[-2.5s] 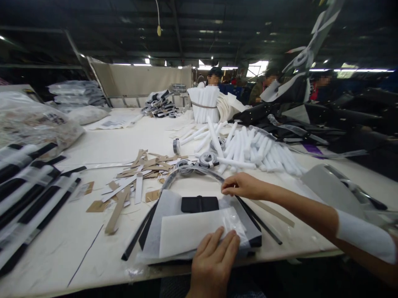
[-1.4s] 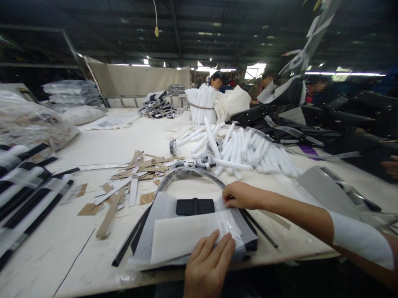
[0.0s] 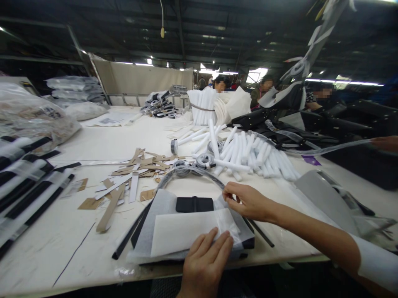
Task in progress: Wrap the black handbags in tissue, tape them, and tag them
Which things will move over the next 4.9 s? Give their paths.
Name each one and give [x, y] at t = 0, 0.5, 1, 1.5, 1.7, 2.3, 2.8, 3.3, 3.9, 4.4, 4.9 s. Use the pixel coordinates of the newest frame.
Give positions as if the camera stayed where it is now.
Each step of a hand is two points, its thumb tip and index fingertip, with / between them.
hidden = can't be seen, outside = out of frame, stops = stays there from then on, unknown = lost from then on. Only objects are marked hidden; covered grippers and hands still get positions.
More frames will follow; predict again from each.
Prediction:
left hand: [226, 254]/[234, 240] [226, 253]/[234, 239] [223, 252]/[234, 237] [225, 252]/[232, 235] [228, 253]/[233, 235] [229, 252]/[232, 233] [226, 249]/[230, 232] [227, 254]/[231, 233] [224, 252]/[232, 239] [220, 260]/[231, 247] [170, 244]/[188, 230]
right hand: [230, 201]/[227, 202] [225, 199]/[222, 201] [219, 198]/[215, 197] [214, 201]/[210, 202] [214, 202]/[211, 201] [224, 226]/[207, 191] [214, 209]/[209, 201] [210, 199]/[208, 195] [216, 221]/[209, 196] [229, 226]/[219, 215] [243, 254]/[225, 244]

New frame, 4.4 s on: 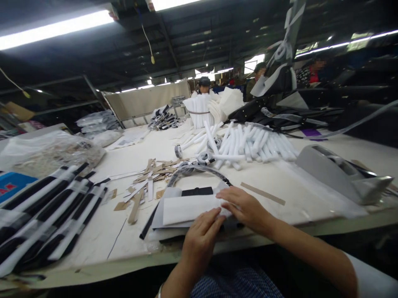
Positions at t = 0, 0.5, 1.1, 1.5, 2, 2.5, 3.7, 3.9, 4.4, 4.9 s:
black handbag wrapped in white tissue: [196, 208] [197, 207] [199, 207] [193, 199] [202, 195] [203, 196] [196, 190] [195, 187] [197, 192] [215, 198]
long strip of clear tape: hidden hidden hidden hidden hidden hidden [274, 239] [247, 244] [222, 244] [214, 250]
left hand: [215, 227]/[224, 217] [178, 223]/[191, 212] [182, 236]/[191, 212] [178, 221]/[182, 202] [195, 215]/[198, 200] [197, 216]/[202, 201] [186, 211]/[183, 193] [184, 211]/[179, 193] [188, 212]/[188, 193] [202, 223]/[211, 210]
right hand: [222, 203]/[214, 197] [238, 225]/[219, 216] [216, 250]/[214, 236] [212, 246]/[210, 228] [308, 182]/[300, 179] [312, 177]/[306, 179] [238, 193]/[234, 191] [217, 192]/[213, 188] [210, 222]/[203, 204] [225, 272]/[220, 274]

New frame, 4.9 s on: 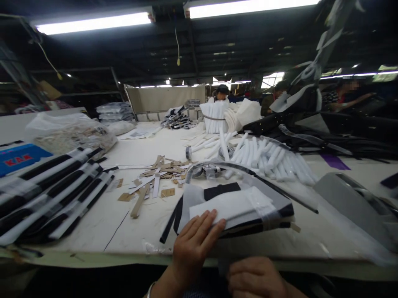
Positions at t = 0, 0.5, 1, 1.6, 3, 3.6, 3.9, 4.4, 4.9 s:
black handbag wrapped in white tissue: [229, 209] [236, 223] [241, 225] [242, 223] [247, 228] [245, 227] [245, 226] [243, 224] [242, 224]
long strip of clear tape: [224, 267] [212, 200] [214, 201] [213, 200] [218, 238] [219, 248] [218, 253] [219, 225] [218, 226]
left hand: [212, 233]/[224, 221] [231, 247]/[244, 239] [242, 251]/[252, 245] [240, 251]/[252, 242] [226, 255]/[237, 244] [223, 257]/[225, 246] [217, 257]/[223, 244] [218, 256]/[229, 244] [219, 255]/[229, 241]
right hand: [237, 296]/[229, 297] [219, 189]/[219, 189] [211, 181]/[212, 184] [210, 182]/[208, 173] [230, 234]/[220, 234] [234, 252]/[221, 255] [229, 262]/[221, 261] [227, 208]/[222, 206] [213, 204]/[215, 209]

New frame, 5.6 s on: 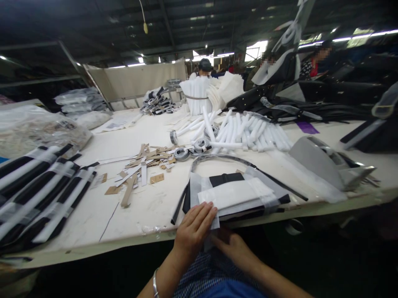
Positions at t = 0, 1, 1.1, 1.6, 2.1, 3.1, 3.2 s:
long strip of clear tape: [210, 232] [218, 259] [217, 260] [216, 255] [216, 255] [210, 210] [210, 203]
left hand: [212, 226]/[216, 210] [210, 223]/[216, 210] [210, 223]/[216, 210] [209, 222]/[216, 210] [208, 219]/[216, 207] [206, 225]/[213, 219] [205, 224]/[212, 218]
right hand: [212, 239]/[207, 234] [230, 261]/[220, 235] [226, 260]/[214, 244] [224, 266]/[210, 261] [229, 283]/[211, 274] [215, 201]/[205, 202] [216, 196]/[206, 199]

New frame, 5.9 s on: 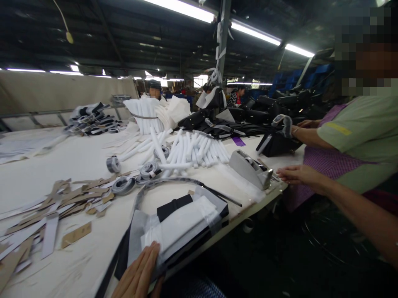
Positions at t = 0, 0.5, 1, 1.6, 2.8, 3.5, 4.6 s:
short piece of clear tape: [274, 175] [272, 180] [227, 213] [151, 239] [152, 231] [151, 228] hidden
right hand: [279, 170]/[276, 174] [272, 179]/[272, 181] [225, 210]/[227, 210] [154, 239]/[154, 236] [153, 232]/[155, 216] [149, 242]/[147, 216] [154, 197]/[155, 198]

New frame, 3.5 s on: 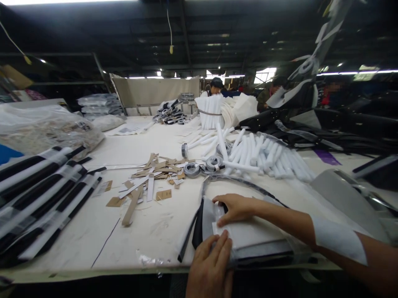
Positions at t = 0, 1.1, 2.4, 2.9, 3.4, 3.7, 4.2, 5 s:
black handbag wrapped in white tissue: [246, 229] [251, 234] [247, 222] [244, 221] [259, 230] [274, 245] [279, 250] [303, 273]
small tag: hidden hidden hidden hidden hidden [251, 192] [244, 196] [283, 207]
left hand: [223, 265]/[231, 240] [224, 268]/[234, 244] [183, 200]/[205, 186] unknown
right hand: [220, 230]/[212, 205] [225, 191]/[223, 191] [285, 208]/[274, 193] [286, 239]/[270, 225] [269, 209]/[254, 187] [270, 193]/[257, 196] [269, 203]/[253, 194] [307, 222]/[279, 200]

